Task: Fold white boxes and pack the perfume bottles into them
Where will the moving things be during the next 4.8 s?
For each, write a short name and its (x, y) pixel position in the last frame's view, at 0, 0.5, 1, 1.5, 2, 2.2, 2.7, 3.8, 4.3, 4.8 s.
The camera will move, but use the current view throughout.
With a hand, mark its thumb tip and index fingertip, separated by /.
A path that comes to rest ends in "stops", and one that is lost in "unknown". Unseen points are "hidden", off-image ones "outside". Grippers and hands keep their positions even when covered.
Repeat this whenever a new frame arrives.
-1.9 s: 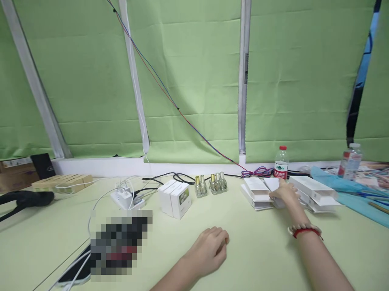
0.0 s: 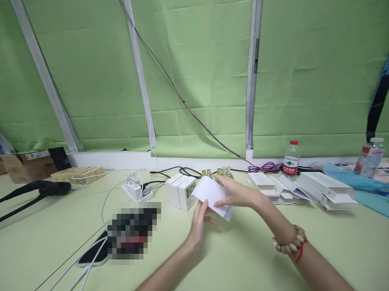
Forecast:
white folding carton: (212, 196) (215, 195) (210, 210) (211, 216) (215, 218) (218, 220) (218, 221) (223, 224) (224, 224) (217, 211)
left hand: (207, 199)/(212, 197) (205, 197)/(213, 195) (199, 192)/(213, 194) (206, 194)/(221, 198) unknown
right hand: (216, 206)/(211, 177) (214, 203)/(212, 197) (218, 180)/(214, 178) (214, 201)/(213, 194) (216, 195)/(217, 197) (216, 196)/(217, 197) (218, 201)/(220, 198) (228, 204)/(233, 208) (227, 205)/(229, 204) (161, 243)/(158, 242)

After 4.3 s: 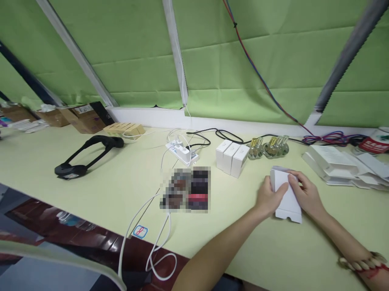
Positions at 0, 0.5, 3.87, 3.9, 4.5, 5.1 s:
white folding carton: (287, 196) (276, 182) (276, 180) (277, 180) (275, 180) (270, 177)
left hand: (285, 183)/(278, 183) (271, 171)/(269, 170) (264, 166)/(267, 170) (264, 166)/(268, 170) (263, 165)/(266, 170) (258, 166)/(254, 156)
right hand: (288, 177)/(284, 174) (233, 207)/(227, 205) (173, 217)/(183, 202) (173, 217)/(184, 203) (176, 206)/(182, 193) (282, 166)/(278, 164)

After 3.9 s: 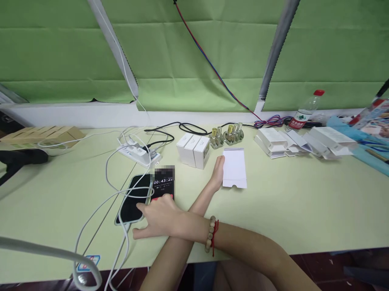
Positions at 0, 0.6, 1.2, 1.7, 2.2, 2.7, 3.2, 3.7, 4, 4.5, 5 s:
white folding carton: (235, 167) (234, 167) (229, 165) (228, 166) (230, 171) (231, 174) (231, 176) (230, 180) (229, 180) (229, 179) (230, 177)
left hand: (223, 156)/(227, 159) (223, 156)/(226, 159) (218, 157)/(214, 149) (220, 154)/(219, 148) (223, 158)/(221, 151) (228, 158)/(222, 154) (226, 160)/(222, 158) (220, 156)/(221, 161) (219, 156)/(219, 161) (220, 156)/(219, 160) (222, 157)/(222, 158)
right hand: (129, 237)/(144, 216) (131, 224)/(139, 205) (236, 154)/(234, 153) (232, 156)/(233, 148) (236, 153)/(233, 156) (237, 153)/(233, 157) (234, 155)/(234, 153) (225, 161)/(222, 158) (224, 162)/(222, 159) (227, 161)/(227, 159) (233, 156)/(230, 158)

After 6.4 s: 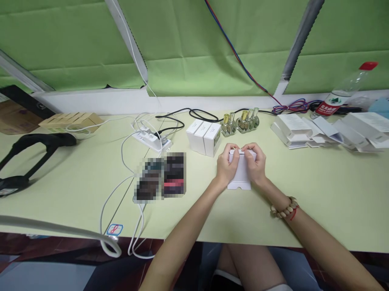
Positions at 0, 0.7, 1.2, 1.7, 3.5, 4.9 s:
white cardboard insert: (295, 126) (295, 126) (295, 126) (295, 126) (293, 125) (236, 136)
right hand: (247, 151)/(244, 152) (196, 176)/(186, 166) (145, 228)/(135, 200) (214, 151)/(207, 144) (280, 138)/(281, 133) (246, 135)/(243, 133)

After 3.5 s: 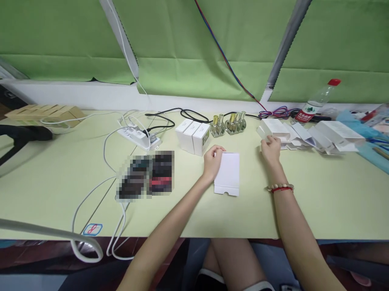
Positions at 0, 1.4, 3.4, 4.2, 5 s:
white folding carton: (228, 173) (226, 165) (237, 150) (254, 136) (256, 134)
white cardboard insert: (275, 129) (224, 137) (220, 143) (229, 141) (227, 146)
left hand: (220, 152)/(225, 154) (208, 139)/(215, 141) (214, 140)/(224, 144) (231, 152)/(223, 134) (233, 154)/(229, 143)
right hand: (264, 141)/(264, 137) (232, 136)/(230, 135) (222, 151)/(252, 128) (274, 132)/(254, 118) (258, 132)/(268, 120)

